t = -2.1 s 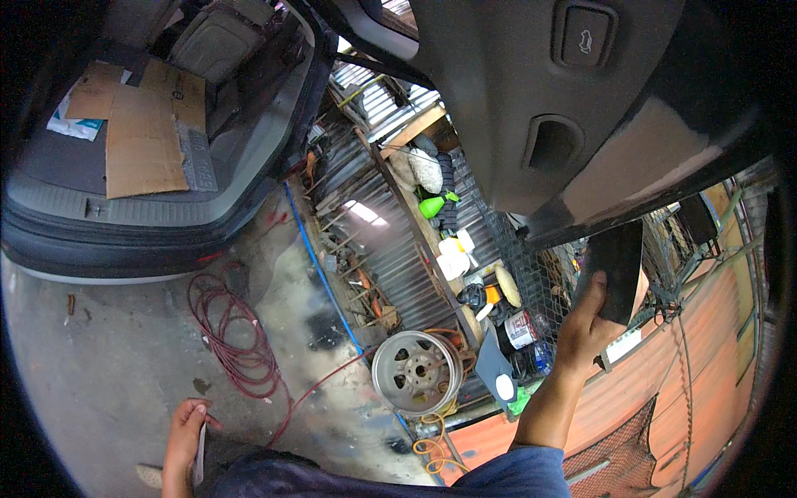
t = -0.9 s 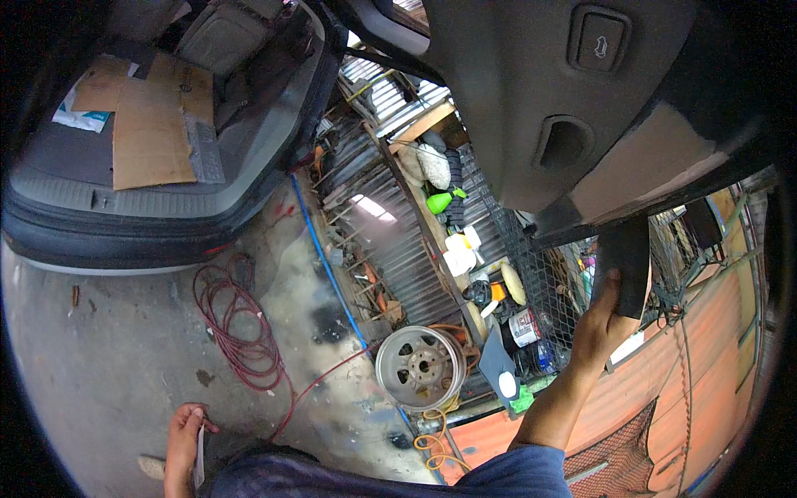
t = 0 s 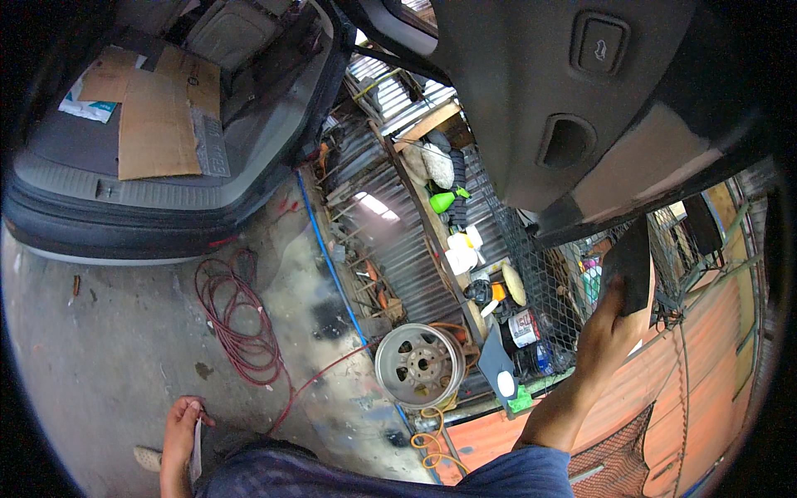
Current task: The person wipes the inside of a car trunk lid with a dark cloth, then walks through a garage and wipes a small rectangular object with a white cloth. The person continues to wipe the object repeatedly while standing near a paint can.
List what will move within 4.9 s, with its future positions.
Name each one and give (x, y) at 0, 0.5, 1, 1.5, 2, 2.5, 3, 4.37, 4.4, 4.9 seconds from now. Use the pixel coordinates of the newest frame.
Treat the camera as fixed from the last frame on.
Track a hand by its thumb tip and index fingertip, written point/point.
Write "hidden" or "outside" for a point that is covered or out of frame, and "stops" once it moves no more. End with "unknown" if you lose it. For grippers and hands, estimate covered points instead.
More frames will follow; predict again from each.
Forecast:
stained metal filler spreader: (628, 265) (625, 262) (617, 263) (616, 260) (605, 256) (613, 257) (614, 255) (626, 262) (631, 263) (611, 273)
right hand: (623, 278)/(638, 246) (625, 272)/(639, 240) (611, 272)/(630, 241) (607, 268)/(628, 239) (601, 267)/(623, 233) (606, 265)/(628, 234) (606, 263)/(625, 237) (622, 265)/(630, 248) (625, 265)/(633, 248) (602, 284)/(617, 260)

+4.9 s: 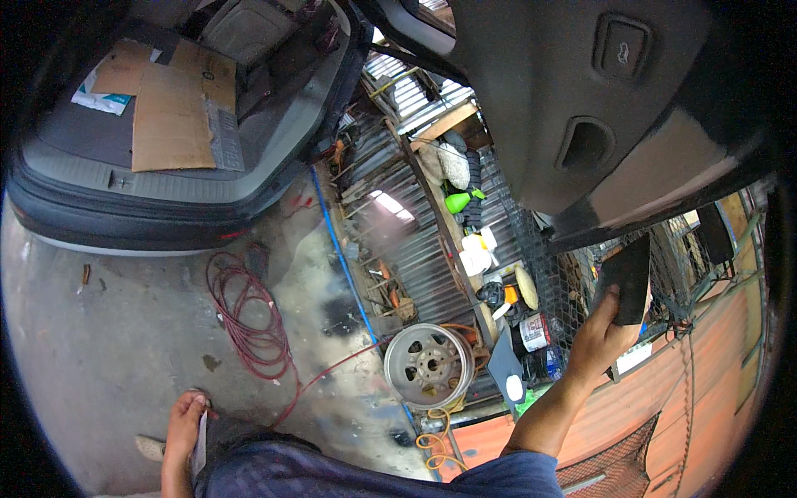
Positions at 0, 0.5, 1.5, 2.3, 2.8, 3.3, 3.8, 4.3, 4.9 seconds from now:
stained metal filler spreader: (626, 279) (353, 393) (206, 404) (206, 399) (206, 408) (207, 417) (181, 434) (169, 436) (144, 448)
plain gray metal filler spreader: (199, 444) (285, 455) (197, 475) (192, 474) (197, 482) (202, 493) outside outside outside
left hand: (203, 400)/(207, 400) (303, 396)/(296, 364) (169, 414)/(179, 432) (172, 413)/(171, 418) (173, 420)/(175, 427) (177, 433)/(179, 442) (159, 455)/(159, 452) (141, 449)/(143, 452) (116, 461)/(120, 469)
right hand: (617, 290)/(633, 266) (372, 413)/(354, 379) (579, 188)/(646, 203) (608, 210)/(647, 215) (556, 227)/(573, 230) (667, 235)/(648, 200) (596, 241)/(605, 220) (588, 191)/(594, 221) (661, 127)/(653, 192)

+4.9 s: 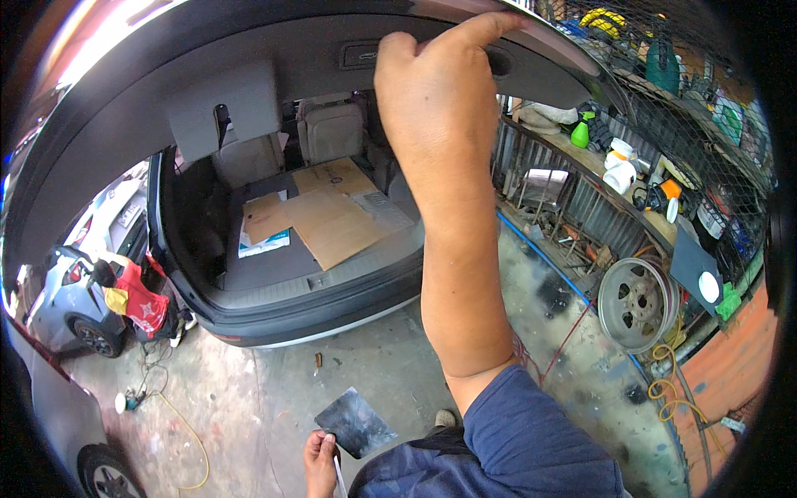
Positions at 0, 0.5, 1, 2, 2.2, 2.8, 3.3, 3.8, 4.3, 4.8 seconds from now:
stained metal filler spreader: (355, 423) (354, 423) (321, 418) outside outside outside (101, 458) (86, 436) (79, 422) (75, 421)
plain gray metal filler spreader: (339, 477) (340, 479) (349, 467) outside outside (140, 462) (90, 437) (73, 428) (67, 413) (70, 406)
left hand: (328, 435)/(331, 441) (327, 437)/(330, 440) (314, 435)/(321, 437) outside outside outside (100, 457)/(101, 463) (87, 433)/(85, 434) (82, 426)/(75, 415) (73, 422)/(73, 415)
right hand: (408, 45)/(514, 31) (229, 194)/(228, 115) (430, 371)/(427, 362) (241, 490)/(228, 492) outside (129, 454)/(139, 456) (93, 434)/(86, 434) (80, 433)/(69, 430) (71, 420)/(63, 414) (71, 410)/(69, 404)

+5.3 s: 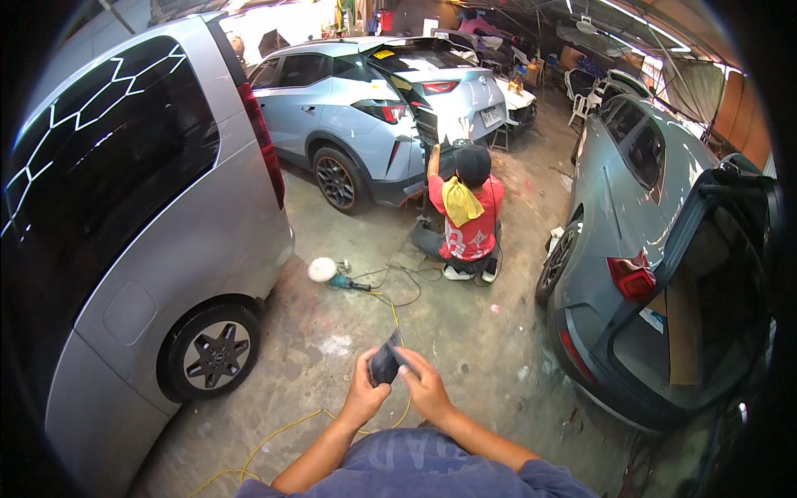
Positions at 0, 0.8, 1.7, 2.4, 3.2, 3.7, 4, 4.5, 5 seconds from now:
stained metal filler spreader: (381, 364) (380, 360) (376, 373) (369, 347) (378, 354) (399, 389) (373, 379) (366, 370) (371, 402)
plain gray metal filler spreader: (401, 356) (391, 374) (403, 361) (384, 396) (392, 372) (422, 341) (439, 333) (400, 407) (410, 378)
left hand: (389, 378)/(375, 351) (386, 390)/(380, 348) (351, 368)/(376, 346) (382, 388)/(378, 331) (392, 394)/(376, 329) (392, 411)/(395, 355) (322, 372)/(376, 352) (370, 405)/(375, 321) (398, 437)/(360, 353)
right hand: (395, 378)/(391, 355) (388, 385)/(379, 364) (395, 381)/(389, 354) (388, 395)/(381, 369) (395, 377)/(393, 350) (423, 350)/(420, 333) (438, 345)/(439, 316) (403, 409)/(392, 390) (409, 387)/(405, 372)

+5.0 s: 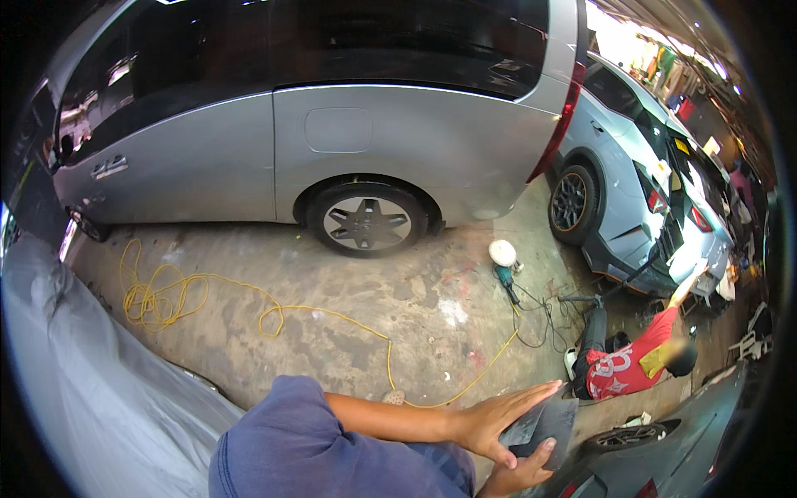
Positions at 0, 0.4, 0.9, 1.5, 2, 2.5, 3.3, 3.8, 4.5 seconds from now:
stained metal filler spreader: (523, 425) (519, 433) (514, 444) (523, 479) (525, 483) (507, 491) (458, 459) (469, 470) (463, 447)
plain gray metal filler spreader: (553, 432) (507, 435) (542, 422) (542, 453) (528, 490) (529, 447) (534, 435) (500, 461) (490, 444)
right hand: (551, 440)/(550, 423) (517, 432)/(509, 427) (540, 447)/(538, 425) (528, 467)/(523, 442) (522, 487)/(517, 463) (528, 457)/(527, 436) (538, 452)/(532, 423) (492, 475)/(494, 454) (481, 458)/(486, 445)

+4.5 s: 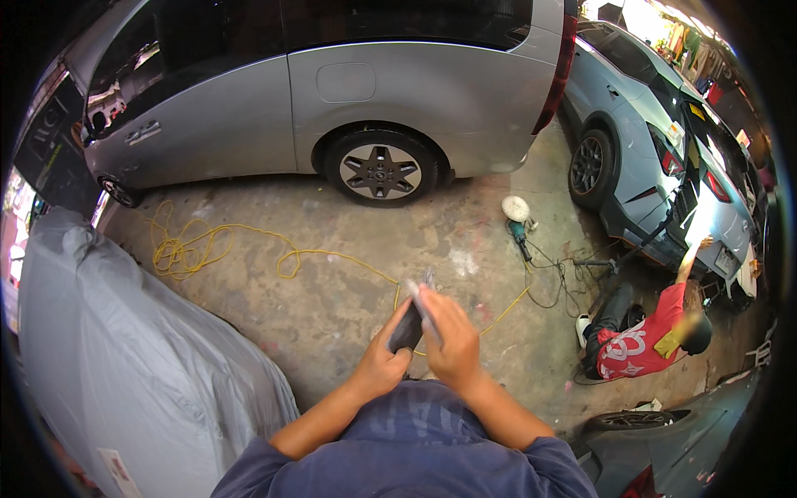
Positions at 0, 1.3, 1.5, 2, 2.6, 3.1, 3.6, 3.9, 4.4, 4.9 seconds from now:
stained metal filler spreader: (406, 326) (417, 330) (432, 345) (411, 340) (432, 326) (468, 293) (474, 303) (511, 301) (535, 379) (545, 422)
plain gray metal filler spreader: (425, 314) (430, 354) (461, 284) (484, 302) (463, 298) (485, 330) (506, 324) (529, 322) (541, 392) (544, 430)
left hand: (420, 345)/(407, 297) (425, 363)/(420, 310) (432, 360)/(432, 320) (383, 322)/(397, 319) (434, 333)/(435, 319) (447, 323)/(464, 313) (462, 291)/(457, 299) (472, 259)/(481, 260) (465, 279)/(467, 276) (515, 321)/(504, 331)
right hand: (417, 335)/(415, 308) (441, 341)/(441, 314) (460, 295)/(461, 276) (497, 318)/(493, 290) (474, 275)/(484, 256) (505, 313)/(497, 302) (517, 307)/(514, 308) (535, 311)/(537, 314) (446, 456)/(450, 462) (550, 434)/(550, 439)

